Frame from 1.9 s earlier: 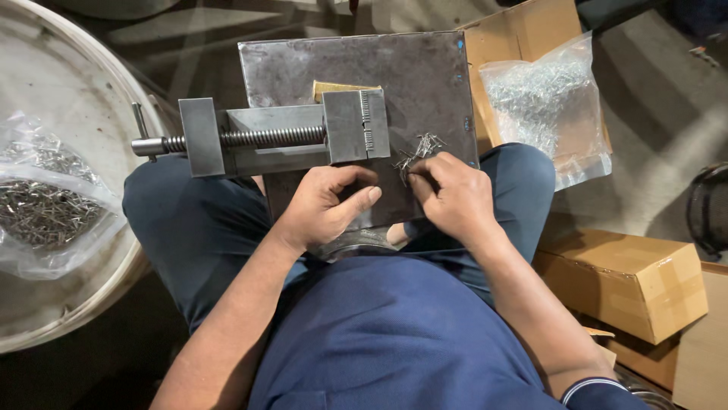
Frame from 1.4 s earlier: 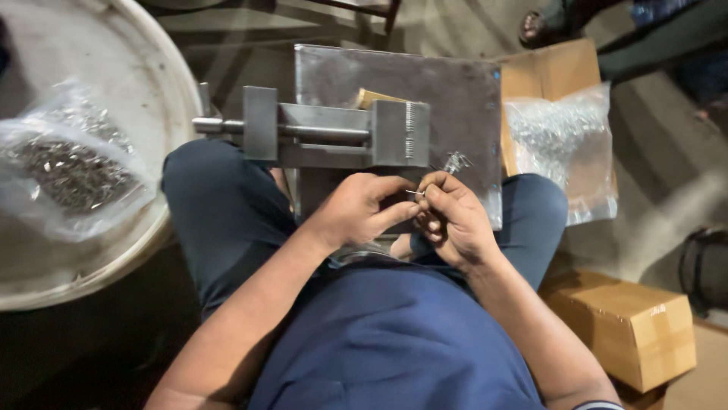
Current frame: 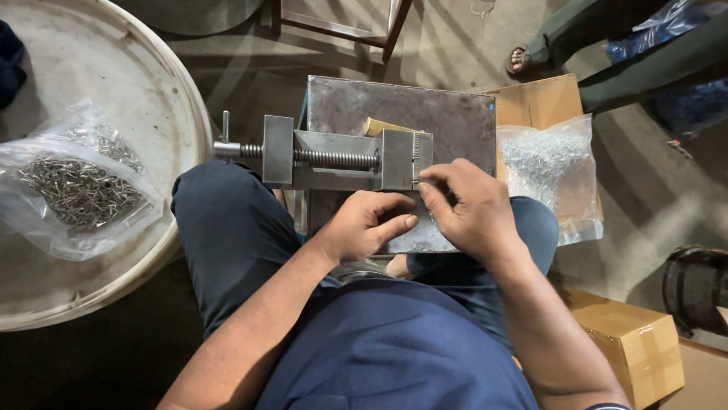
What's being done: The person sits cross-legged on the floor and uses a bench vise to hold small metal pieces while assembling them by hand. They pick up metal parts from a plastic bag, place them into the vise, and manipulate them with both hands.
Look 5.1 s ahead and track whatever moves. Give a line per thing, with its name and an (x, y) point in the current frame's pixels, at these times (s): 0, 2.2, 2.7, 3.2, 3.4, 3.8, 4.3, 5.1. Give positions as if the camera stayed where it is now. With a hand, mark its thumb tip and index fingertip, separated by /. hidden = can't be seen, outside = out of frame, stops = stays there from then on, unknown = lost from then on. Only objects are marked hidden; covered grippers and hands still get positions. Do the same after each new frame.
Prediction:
stool with taped seat: (341, 23) hidden outside (351, 50) stops
right hand: (427, 188)/(428, 179) (441, 267)/(446, 257) (433, 239)/(439, 230) (450, 206)/(450, 201) (441, 217)/(442, 208) (435, 223)/(440, 214) (431, 209)/(435, 201) (426, 222)/(423, 225)

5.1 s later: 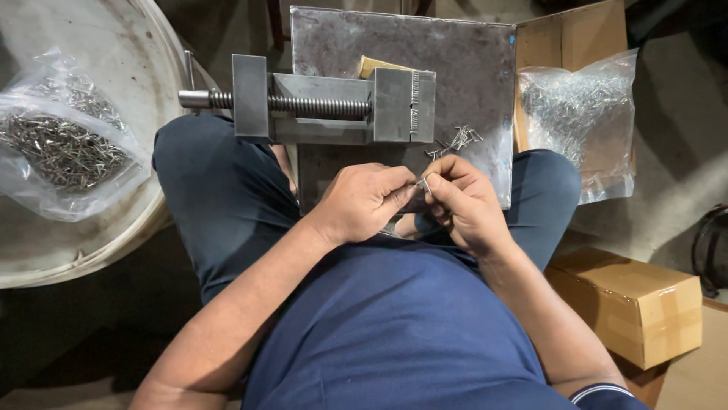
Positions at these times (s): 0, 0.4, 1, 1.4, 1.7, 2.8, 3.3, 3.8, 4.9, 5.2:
small metal pin: (423, 183) (419, 183) (416, 186) (413, 190) (433, 169) (421, 130) hidden hidden hidden hidden
small metal pin: hidden hidden hidden hidden (414, 188) (405, 165) (406, 184) (420, 143) (415, 132) hidden
left hand: (416, 190)/(411, 187) (421, 193)/(406, 197) (412, 195)/(398, 197) (408, 207)/(400, 199) (409, 200)/(401, 195) (403, 174)/(405, 178) (398, 196)/(399, 194) (404, 194)/(416, 158) (402, 192)/(414, 156) (401, 191)/(407, 157)
right hand: (434, 178)/(430, 181) (426, 182)/(427, 181) (423, 192)/(423, 185) (422, 189)/(424, 188) (436, 167)/(439, 164) (429, 134)/(431, 127) (414, 190)/(415, 179) (438, 153)/(440, 148) (423, 136)/(422, 124) (459, 153)/(462, 141)

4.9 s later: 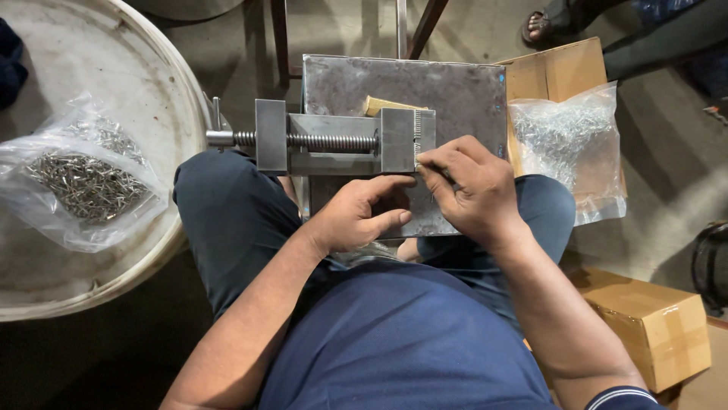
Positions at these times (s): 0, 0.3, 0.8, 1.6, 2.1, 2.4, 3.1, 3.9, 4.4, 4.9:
small metal pin: hidden hidden (436, 196) (434, 207) (422, 191) (425, 162) hidden hidden hidden hidden
small metal pin: hidden hidden hidden hidden hidden hidden hidden (431, 182) (421, 204) (420, 204)
left hand: (406, 218)/(417, 185) (405, 218)/(410, 186) (404, 218)/(403, 198) (412, 219)/(410, 191) (414, 210)/(416, 196) (417, 215)/(422, 179) (414, 215)/(419, 180) (405, 217)/(405, 196) (418, 225)/(415, 210) (414, 213)/(415, 208)
right hand: (425, 166)/(424, 156) (458, 181)/(461, 170) (445, 210)/(445, 200) (442, 216)/(443, 211) (428, 192)/(434, 188) (435, 163)/(439, 159) (452, 168)/(453, 156) (434, 200)/(435, 183) (428, 205)/(438, 201) (428, 209)/(432, 201)

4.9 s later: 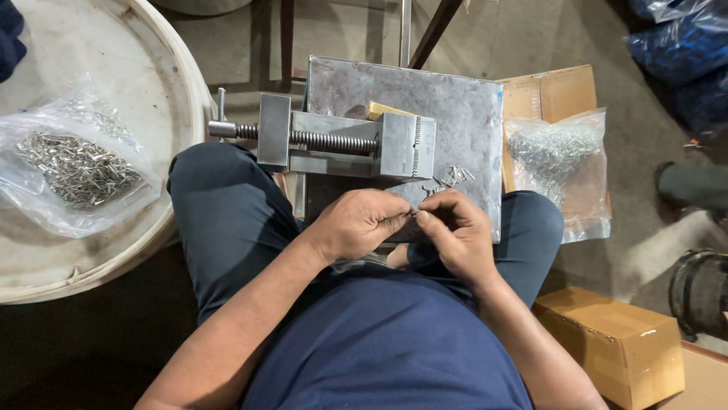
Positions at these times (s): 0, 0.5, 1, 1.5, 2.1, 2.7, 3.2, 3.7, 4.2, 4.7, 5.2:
small metal pin: (414, 212) (420, 177) (419, 174) hidden hidden hidden hidden hidden hidden hidden hidden
left hand: (408, 221)/(409, 216) (410, 222)/(418, 186) (413, 224)/(421, 185) (408, 225)/(417, 183) (399, 221)/(402, 186) (273, 193)/(261, 178) (189, 123)/(188, 113) (236, 92)/(247, 91) (222, 137)/(219, 128) (163, 22)/(219, 38) (211, 54)/(190, 62)
right hand: (421, 218)/(425, 210) (434, 180)/(440, 174) (426, 176)/(431, 170) (439, 192)/(444, 183) (425, 218)/(431, 205) (414, 213)/(448, 167) (387, 185)/(422, 89) (386, 174)/(411, 92) (384, 173)/(410, 90) stops

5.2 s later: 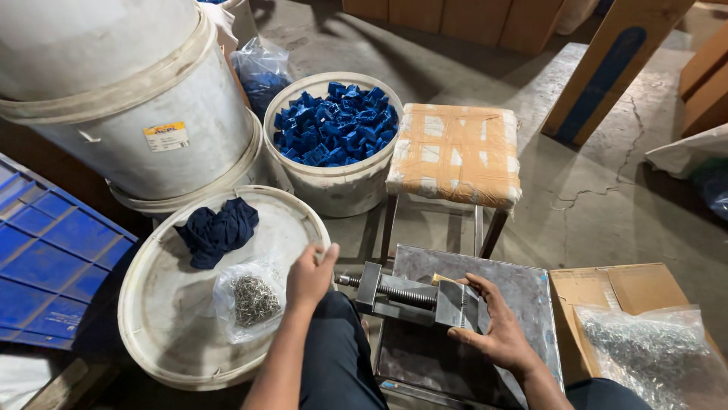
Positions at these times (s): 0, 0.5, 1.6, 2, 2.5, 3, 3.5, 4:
steel bench vise: (409, 297) (409, 300) (391, 319) (400, 315) (404, 303) (409, 299) (412, 304) (412, 307)
brass bar: (449, 280) (449, 280) (449, 280) (449, 280) (448, 281) (527, 273) (493, 275) (483, 277)
left hand: (346, 245)/(332, 248) (354, 261)/(348, 235) (341, 276)/(333, 290) (353, 267)/(338, 278) (367, 257)/(349, 268) (466, 340)/(453, 267) (442, 334)/(449, 298) (438, 338)/(452, 299)
right hand: (451, 333)/(468, 275) (448, 337)/(467, 277) (417, 331)/(413, 278) (438, 268)/(429, 247) (478, 299)/(426, 274) (516, 256)/(521, 240) (512, 244)/(507, 273) (499, 252)/(495, 275)

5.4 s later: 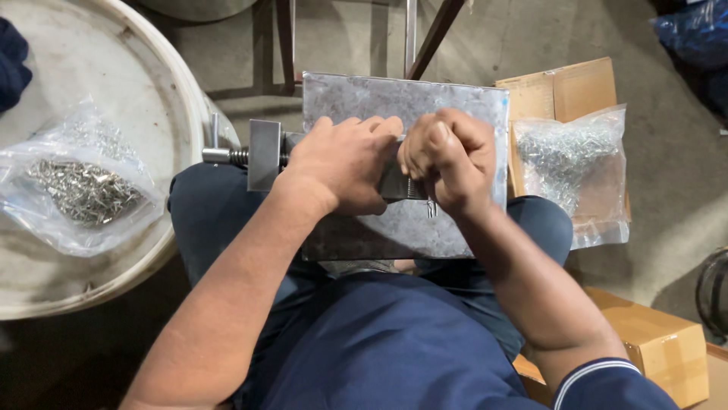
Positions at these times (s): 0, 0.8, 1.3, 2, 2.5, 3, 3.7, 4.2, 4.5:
steel bench vise: (334, 162) (335, 160) (335, 159) (331, 161) (332, 159) (334, 151) (326, 149) (334, 153) (330, 155)
brass bar: (425, 154) (435, 182) (438, 180) (441, 159) (447, 99) (397, 115) (364, 126) stops
left hand: (375, 200)/(386, 145) (373, 196)/(384, 146) (374, 194)/(384, 143) (374, 202)/(383, 144) (373, 200)/(385, 132) (371, 186)/(397, 102) (202, 55)/(186, 34) unknown
right hand: (452, 135)/(435, 154) (455, 163)/(449, 192) (462, 164)/(450, 192) (450, 131)/(439, 164) (471, 20)/(449, 71) (357, 94)/(347, 82) (357, 197)/(378, 110) (362, 189)/(379, 103) (355, 190)/(374, 100)

